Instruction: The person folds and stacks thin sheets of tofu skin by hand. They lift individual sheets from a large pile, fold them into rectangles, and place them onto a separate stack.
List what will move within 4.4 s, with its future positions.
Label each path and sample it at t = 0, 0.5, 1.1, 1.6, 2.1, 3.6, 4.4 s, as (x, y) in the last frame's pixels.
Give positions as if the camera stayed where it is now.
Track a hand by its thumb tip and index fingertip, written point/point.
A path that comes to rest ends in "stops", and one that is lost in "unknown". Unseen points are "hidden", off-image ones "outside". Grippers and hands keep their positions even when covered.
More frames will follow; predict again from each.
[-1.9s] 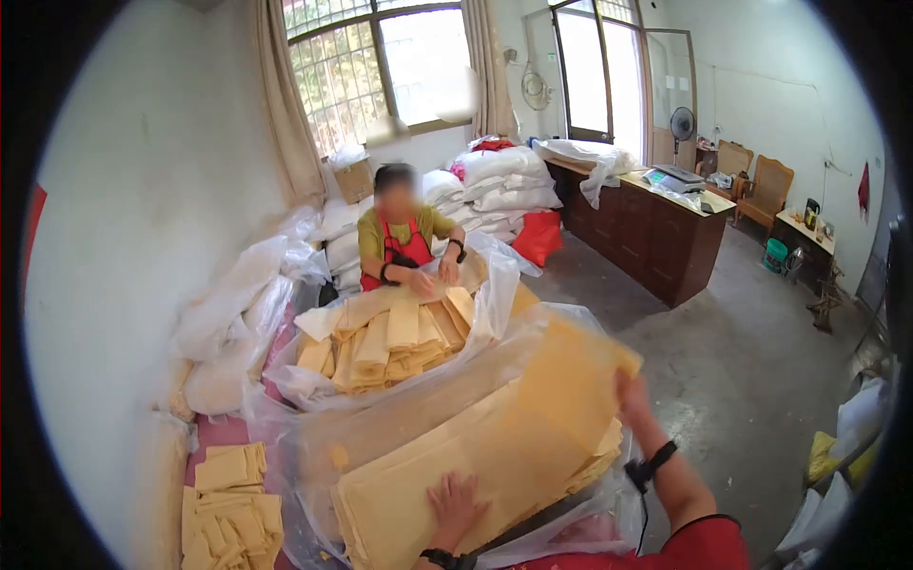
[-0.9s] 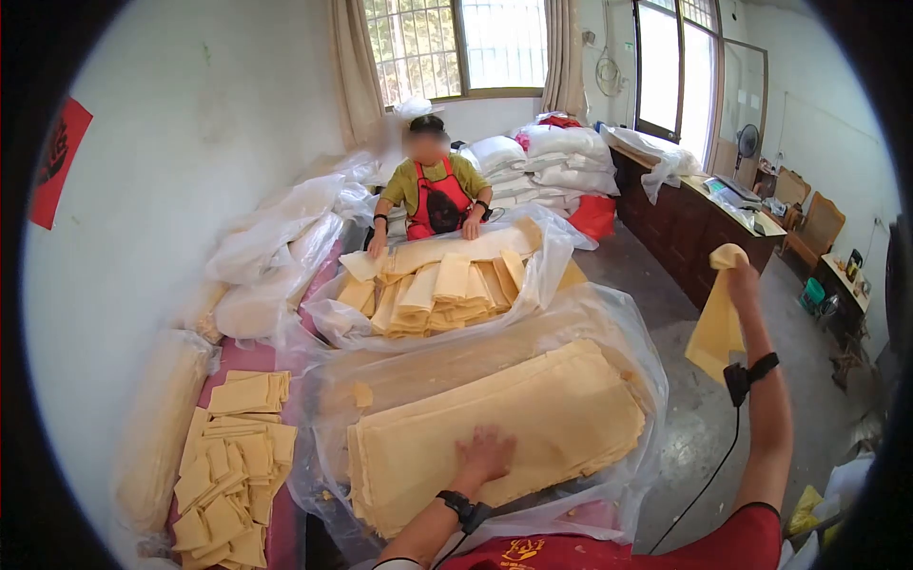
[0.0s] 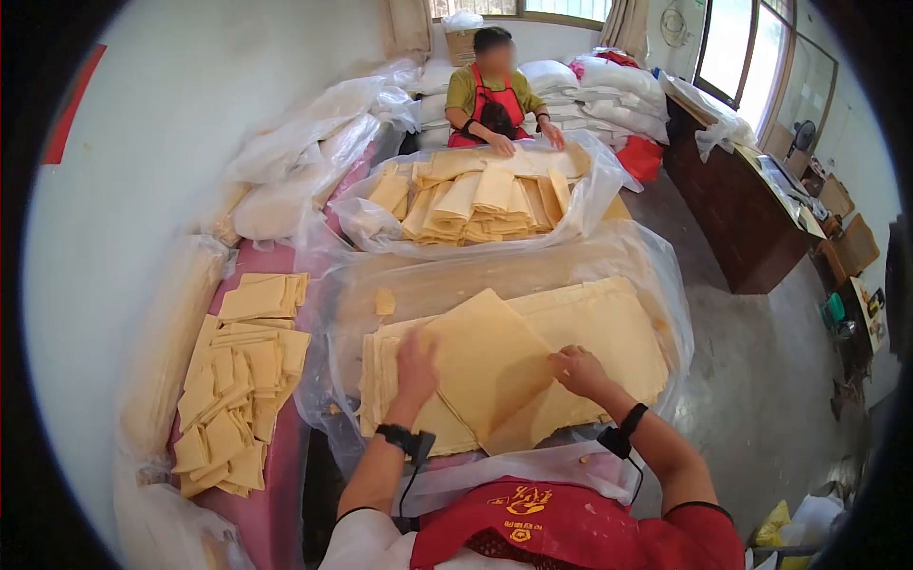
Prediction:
thin yellow tofu skin sheet: (488, 363) (482, 357) (468, 388) (455, 385) (467, 403) (287, 293) (257, 300)
thin yellow tofu skin sheet: (578, 331) (578, 331) (578, 331) (578, 331) (578, 331) (578, 331) (487, 374)
left hand: (438, 371)/(440, 346) (490, 435)/(501, 414) (428, 398)/(429, 398) (472, 438)/(468, 409) (435, 417)/(431, 415) (302, 331)/(298, 325) (402, 422)/(392, 416)
right hand: (556, 373)/(553, 358) (556, 382)/(550, 370) (524, 375)/(527, 372) (508, 372)/(507, 351) (513, 392)/(518, 384) (521, 399)/(518, 369) (469, 430)/(462, 407)

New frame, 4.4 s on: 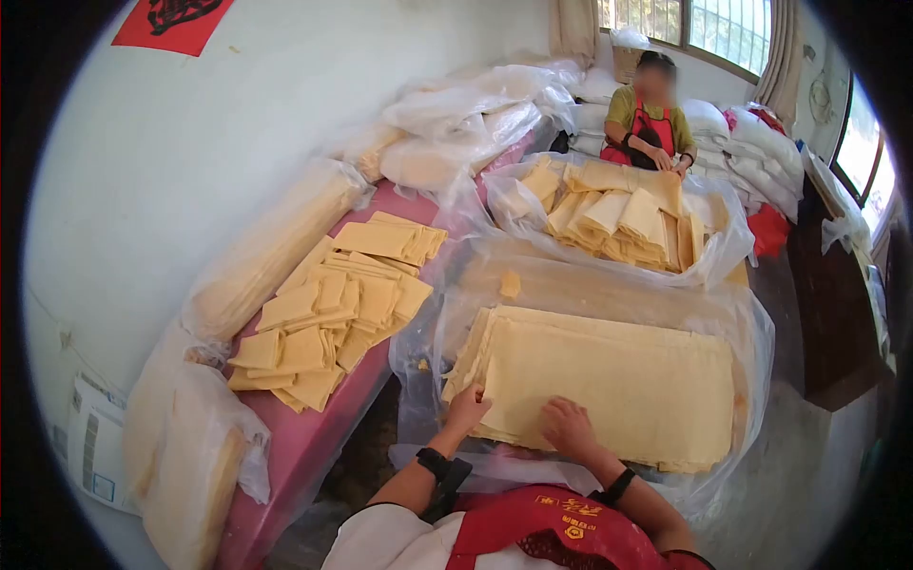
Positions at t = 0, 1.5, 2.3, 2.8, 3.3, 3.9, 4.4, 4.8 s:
thin yellow tofu skin sheet: (599, 382) (758, 287) (623, 386) hidden hidden (588, 372) (596, 395) (599, 383)
left hand: (488, 399)/(480, 391) (602, 402)/(603, 374) (496, 375)/(502, 375) unknown
right hand: (547, 430)/(550, 406) (743, 310)/(747, 285) (703, 426)/(727, 410) unknown

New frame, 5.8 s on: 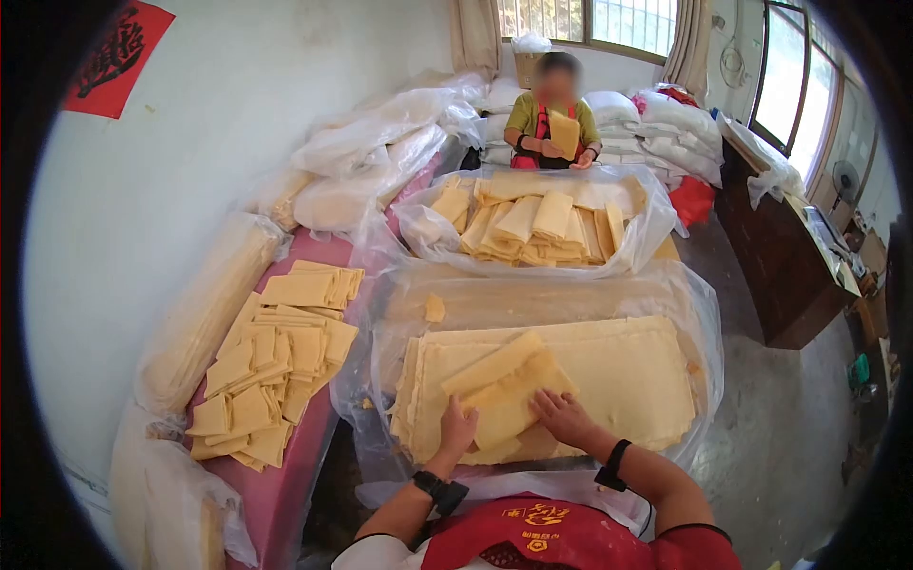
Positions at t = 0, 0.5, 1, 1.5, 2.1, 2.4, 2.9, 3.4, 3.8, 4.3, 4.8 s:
thin yellow tofu skin sheet: (508, 389) (511, 427) (521, 415) (508, 418) (333, 287) (318, 292) stops
thin yellow tofu skin sheet: (592, 363) (592, 363) (592, 363) (592, 363) (592, 363) (592, 363) (592, 363) (529, 391) (548, 353) (617, 359) (638, 318)
left hand: (481, 410)/(471, 398) (478, 432)/(475, 429) (529, 432)/(532, 407) (488, 410)/(485, 390) (330, 330)/(332, 329) (432, 421)/(425, 411) (436, 426)/(421, 416) (434, 424)/(425, 409) (438, 423)/(433, 414) (505, 410)/(502, 380) (532, 395)/(523, 362)
right hand: (547, 420)/(538, 402) (553, 424)/(558, 420) (546, 402)/(552, 395) (540, 431)/(547, 398) (555, 423)/(559, 395) (547, 443)/(544, 416) (542, 443)/(540, 416) (449, 434)/(455, 430) (589, 336)/(573, 335) (678, 344)/(665, 338) (586, 358)/(599, 352)

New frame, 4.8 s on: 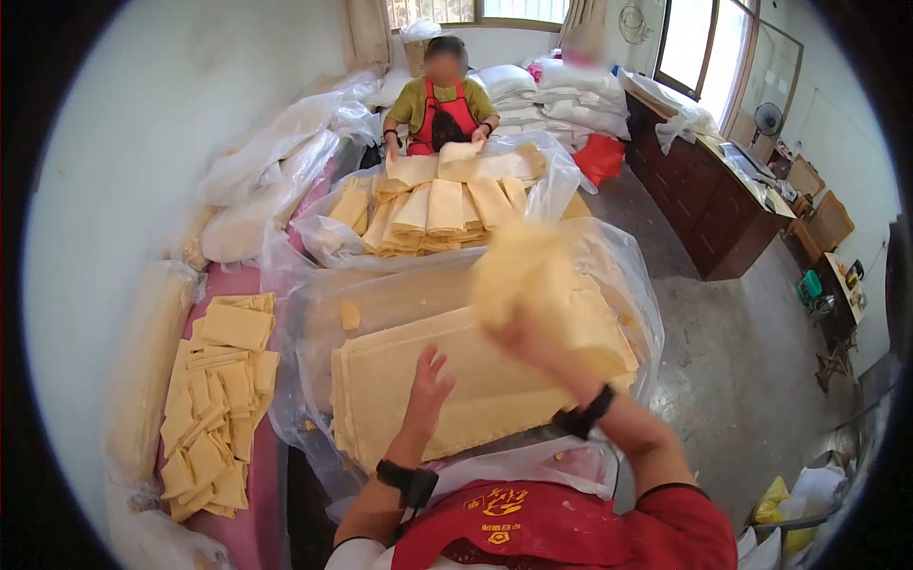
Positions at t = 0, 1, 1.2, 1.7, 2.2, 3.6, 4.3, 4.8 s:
thin yellow tofu skin sheet: (539, 285) (519, 332) (531, 310) (501, 358) (500, 359) (462, 373) (473, 371) (480, 368)
left hand: (453, 383)/(436, 352) (382, 303)/(398, 286) (362, 315)/(379, 298) (379, 410)/(350, 397) (382, 425)/(372, 408) (431, 427)/(431, 414) (425, 411)/(423, 406) (477, 417)/(478, 385)
right hand: (493, 336)/(508, 327) (639, 266)/(630, 257) (637, 269)/(626, 264) (583, 368)/(571, 369) (639, 355)/(634, 347) (455, 419)/(445, 395) (518, 400)/(516, 394) (525, 381)/(528, 384)

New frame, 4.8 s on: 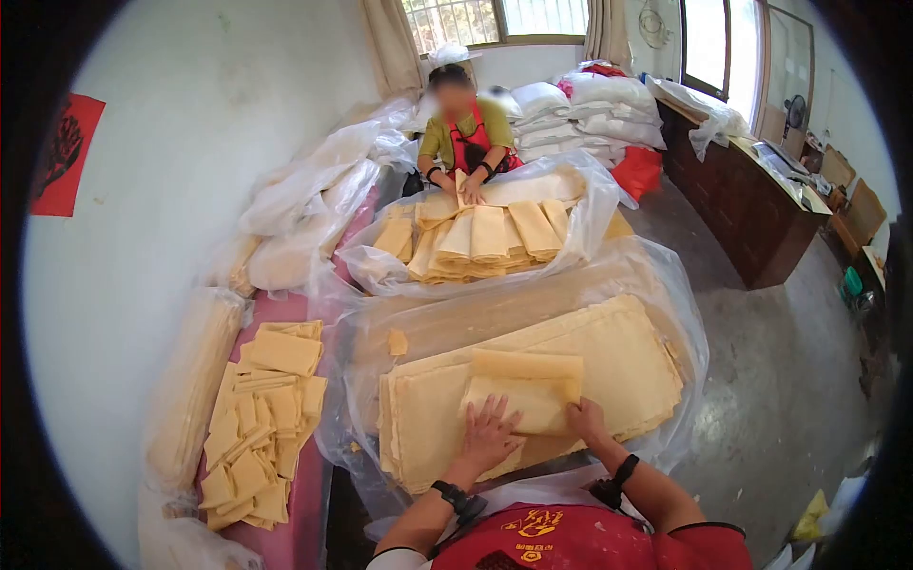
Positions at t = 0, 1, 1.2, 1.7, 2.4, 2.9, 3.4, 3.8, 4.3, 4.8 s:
thin yellow tofu skin sheet: (524, 393) (515, 411) (510, 414) (513, 409) (323, 344) (258, 350) stops
left hand: (520, 441)/(521, 410) (493, 405)/(493, 395) (527, 423)/(533, 401) (508, 414)/(500, 388) (309, 382)/(310, 381) (420, 459)/(411, 454) (412, 460)/(400, 452) (407, 453)/(398, 449) (405, 472)/(399, 466) (403, 472)/(397, 466)
right hand: (569, 404)/(572, 407) (558, 394)/(565, 394) (554, 392)/(562, 390) (527, 428)/(522, 401) (544, 428)/(542, 403) (566, 367)/(574, 348) (515, 440)/(506, 422) (511, 417)/(509, 401) (468, 473)/(457, 454) (434, 484)/(426, 459)

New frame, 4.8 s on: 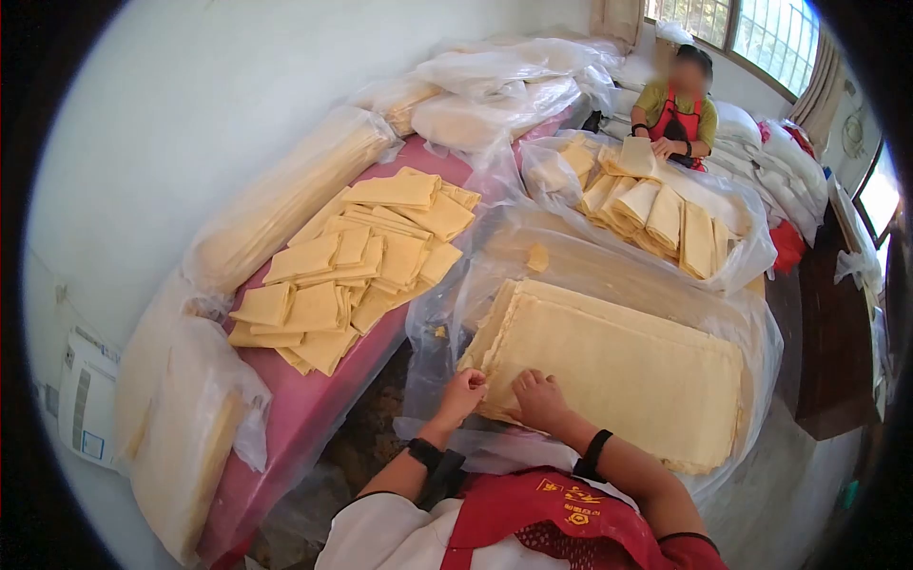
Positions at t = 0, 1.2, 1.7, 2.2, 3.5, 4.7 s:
thin yellow tofu skin sheet: (613, 370) (621, 370) (619, 372) (606, 369) (667, 385) (634, 373)
left hand: (486, 385)/(482, 377) (512, 388)/(508, 382) (505, 391)/(510, 381) (511, 380)/(512, 360) (602, 415)/(616, 374) (584, 351)/(591, 349)
right hand: (511, 413)/(519, 385) (512, 403)/(521, 387) (521, 390)/(525, 386) (583, 369)/(578, 373) (701, 390)/(696, 385) (610, 448)/(613, 439)

